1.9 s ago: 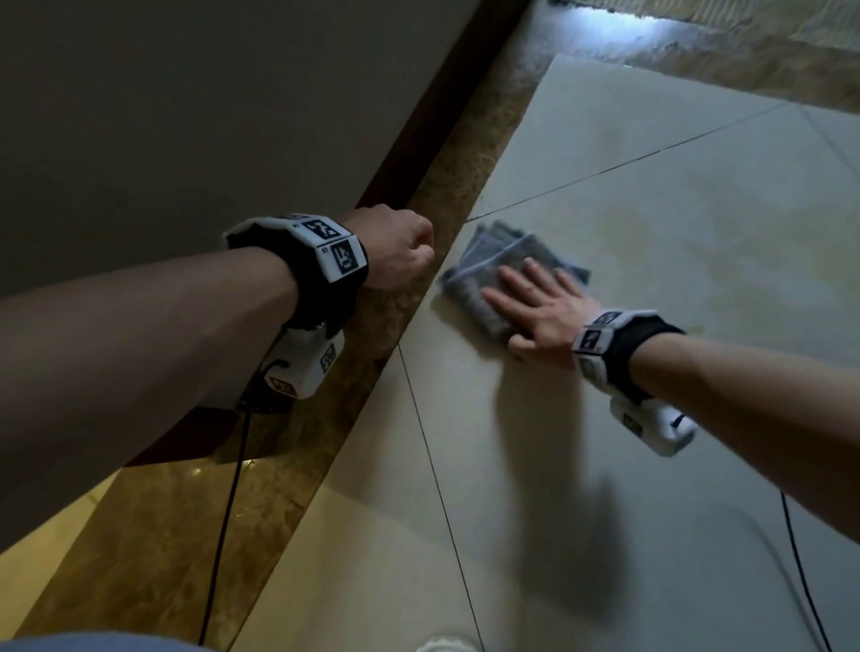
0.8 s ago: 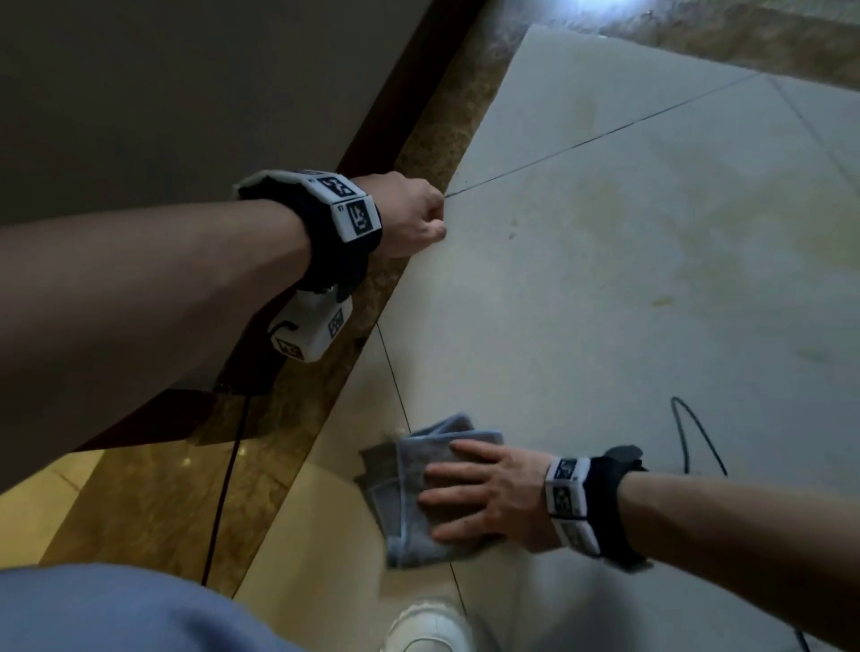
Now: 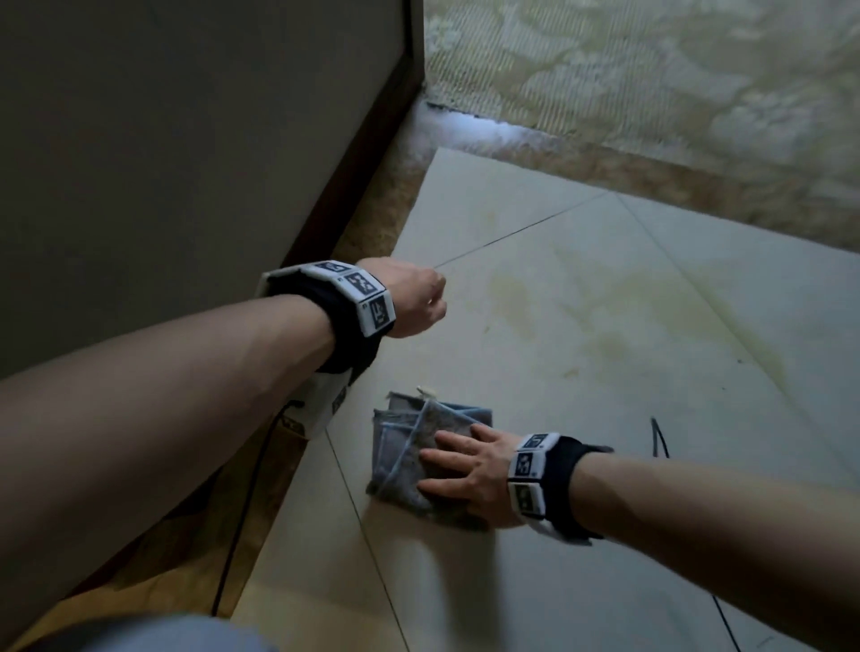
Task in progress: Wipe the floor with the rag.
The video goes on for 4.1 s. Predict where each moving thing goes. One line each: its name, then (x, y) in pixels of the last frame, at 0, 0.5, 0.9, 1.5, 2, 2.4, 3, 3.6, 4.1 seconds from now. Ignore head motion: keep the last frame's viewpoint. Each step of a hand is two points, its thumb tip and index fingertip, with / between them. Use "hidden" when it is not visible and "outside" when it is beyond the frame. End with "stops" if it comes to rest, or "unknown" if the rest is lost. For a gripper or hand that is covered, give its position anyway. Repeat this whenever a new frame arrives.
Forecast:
gray cleaning rag: (426, 454) (428, 456) (428, 452) (492, 279) (462, 316) (445, 312) (459, 248) (480, 208) (602, 231)
left hand: (447, 297)/(432, 294) (440, 314)/(425, 317) (460, 301)/(440, 301) (431, 301)/(418, 307) (430, 291)/(412, 302) (421, 281)/(404, 295) (419, 245)/(404, 260) (438, 231)/(424, 245) (476, 240)/(462, 253)
right hand: (461, 510)/(417, 479) (473, 500)/(434, 474) (471, 517)/(428, 476) (502, 337)/(478, 296) (486, 363)/(452, 332) (457, 366)/(425, 343) (462, 299)/(436, 273) (482, 254)/(456, 230) (595, 273)/(575, 238)

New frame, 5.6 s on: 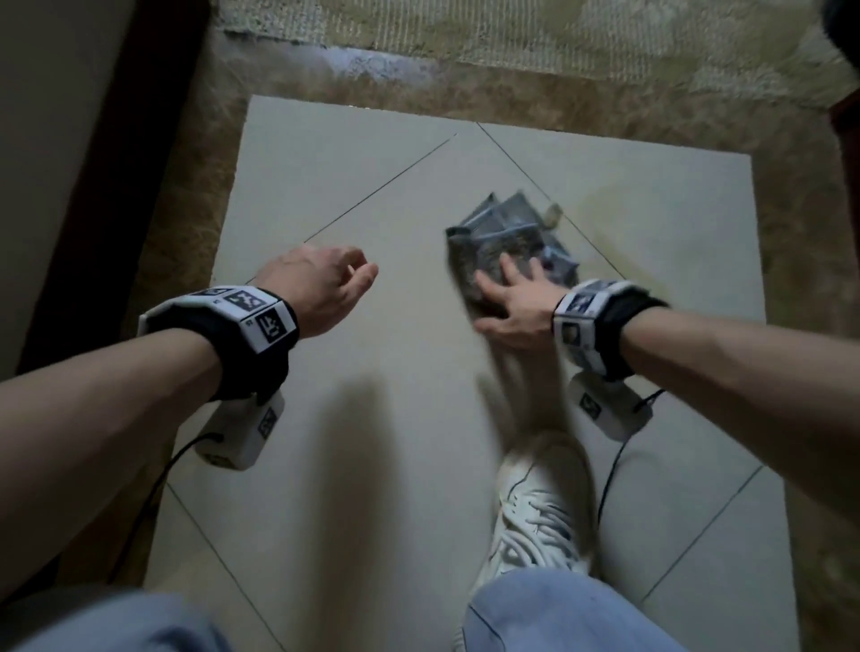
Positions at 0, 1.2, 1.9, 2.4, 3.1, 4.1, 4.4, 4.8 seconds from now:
gray cleaning rag: (507, 251) (421, 350) (479, 317) (502, 338) (621, 325) (638, 281) (598, 261) (550, 241)
left hand: (374, 267)/(362, 276) (433, 269)/(421, 279) (453, 280)/(441, 289) (469, 290)/(461, 295) (456, 297)/(448, 305) (499, 254)/(483, 267) (494, 253)/(477, 265) (467, 237)/(453, 251)
right hand: (474, 327)/(475, 276) (417, 382)/(392, 351) (493, 371)/(457, 331) (520, 410)/(475, 359) (621, 393)/(597, 342) (599, 349)/(589, 285) (613, 337)/(580, 280) (544, 312)/(514, 265)

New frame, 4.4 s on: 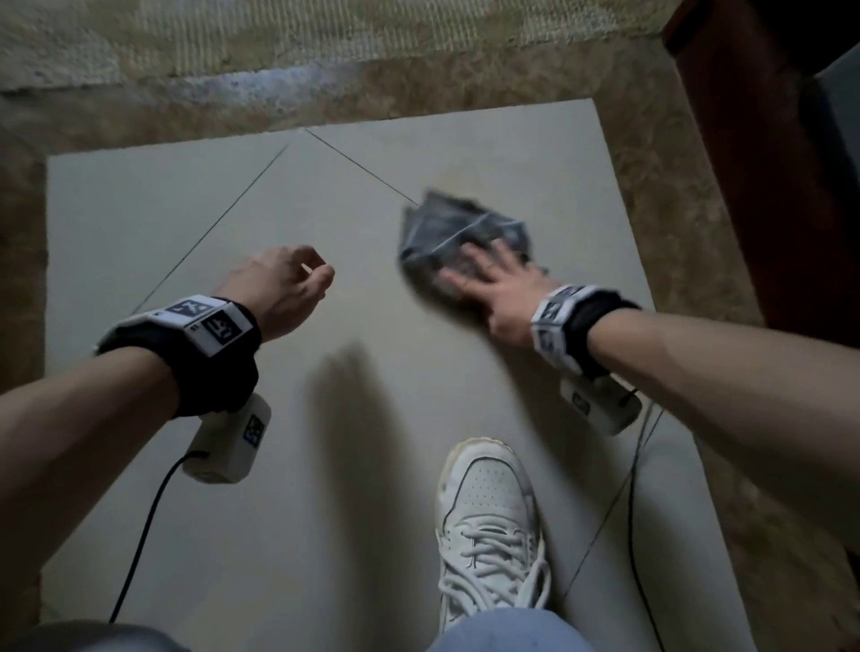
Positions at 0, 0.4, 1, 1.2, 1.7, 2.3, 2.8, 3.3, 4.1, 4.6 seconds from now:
gray cleaning rag: (460, 246) (402, 238) (531, 167) (430, 159) (357, 231) (131, 272) (398, 196) (576, 322) (609, 386) (413, 619)
left hand: (329, 270)/(324, 284) (299, 259)/(297, 275) (275, 245)/(270, 259) (255, 242)/(251, 259) (211, 256)/(208, 273) (103, 288)/(101, 311) (184, 282)/(183, 303) (296, 306)/(287, 322) (353, 370)/(338, 376) (420, 404)/(400, 408)
right hand: (494, 319)/(448, 269) (415, 312)/(376, 271) (512, 219)/(506, 175) (422, 228)/(401, 174) (417, 281)/(365, 250) (184, 349)/(132, 329) (408, 260)/(387, 212) (549, 377)/(545, 333) (601, 447)/(589, 398) outside

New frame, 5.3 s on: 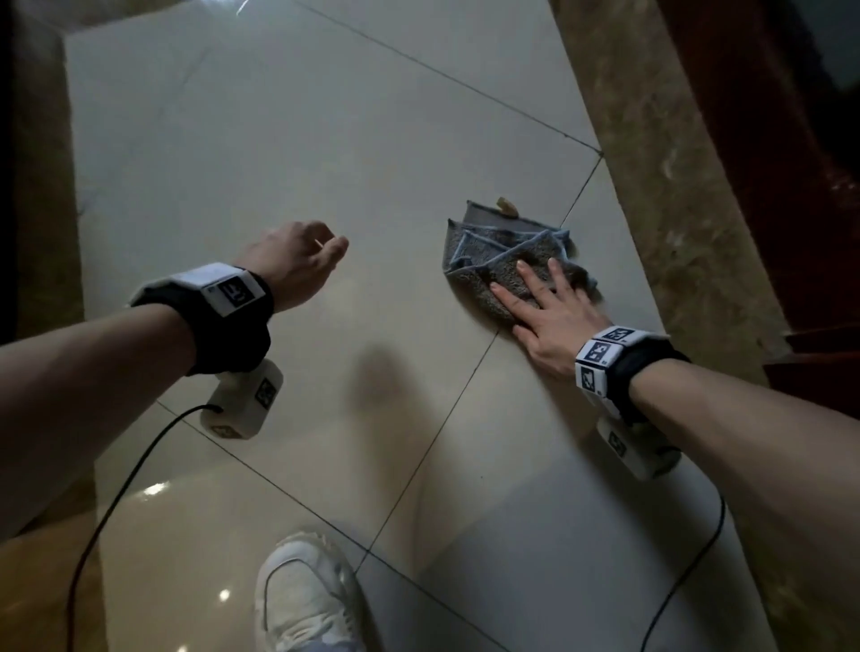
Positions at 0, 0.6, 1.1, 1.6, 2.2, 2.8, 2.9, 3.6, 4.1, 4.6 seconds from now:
gray cleaning rag: (512, 263) (503, 272) (482, 496) (482, 463) (469, 492) (396, 570) (334, 521) (236, 514) outside outside
left hand: (348, 239)/(339, 261) (320, 321)/(317, 335) (255, 403)/(257, 412) (248, 398)/(251, 408) (187, 446)/(202, 449) (103, 588)/(131, 583) (67, 616)/(98, 607) outside outside outside
right hand: (514, 327)/(496, 281) (511, 348)/(487, 297) (583, 520)/(524, 510) (564, 508)/(510, 492) (520, 513)/(466, 505) (487, 591)/(409, 587) (390, 549)/(335, 547) (275, 541)/(224, 538) outside outside

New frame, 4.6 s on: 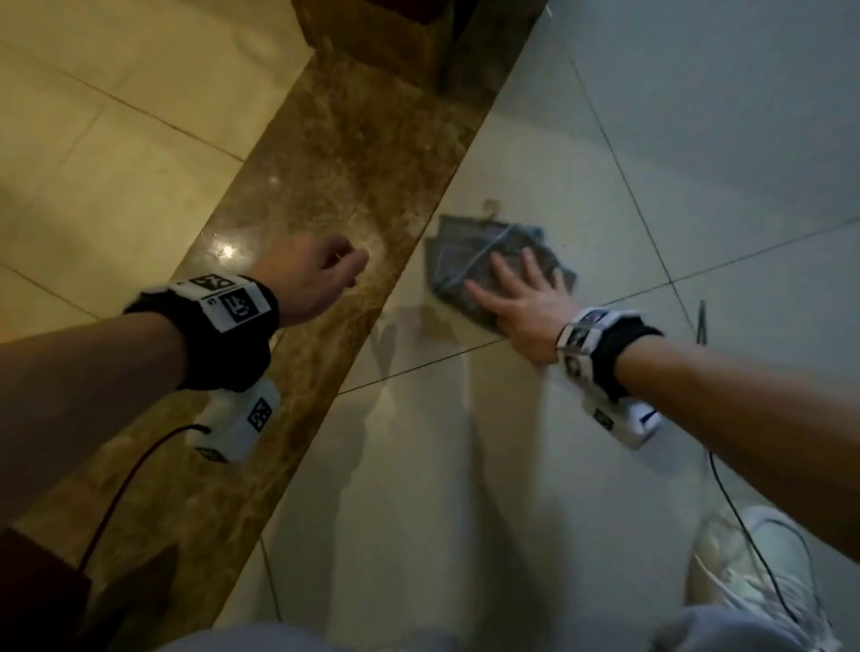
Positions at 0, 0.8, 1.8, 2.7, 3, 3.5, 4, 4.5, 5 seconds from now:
gray cleaning rag: (493, 269) (566, 496) (697, 523) (745, 628) outside outside outside outside outside
left hand: (368, 249)/(359, 275) (641, 318)/(605, 328) (762, 458)/(712, 446) (454, 629)/(449, 633) outside outside outside outside outside
right hand: (498, 318)/(463, 281) (578, 578)/(546, 507) (698, 590)/(685, 533) outside/(693, 609) outside outside outside outside outside

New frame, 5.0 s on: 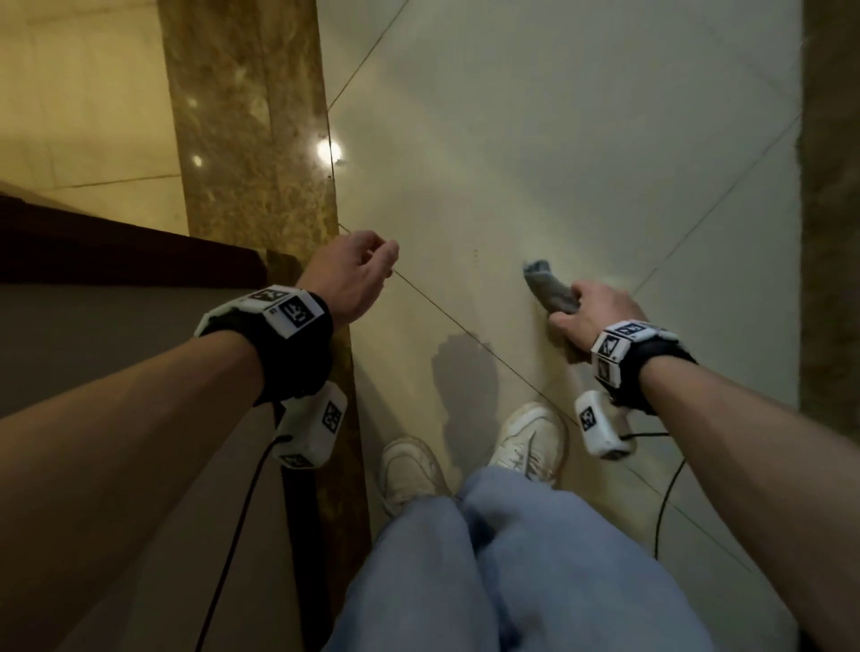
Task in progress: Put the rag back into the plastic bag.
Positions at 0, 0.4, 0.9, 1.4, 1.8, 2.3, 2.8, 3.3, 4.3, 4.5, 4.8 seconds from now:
gray cleaning rag: (555, 293) (663, 225) hidden hidden hidden hidden hidden hidden hidden hidden hidden
left hand: (397, 237)/(396, 255) outside/(222, 24) unknown
right hand: (556, 318)/(570, 312) (706, 264)/(712, 226) unknown

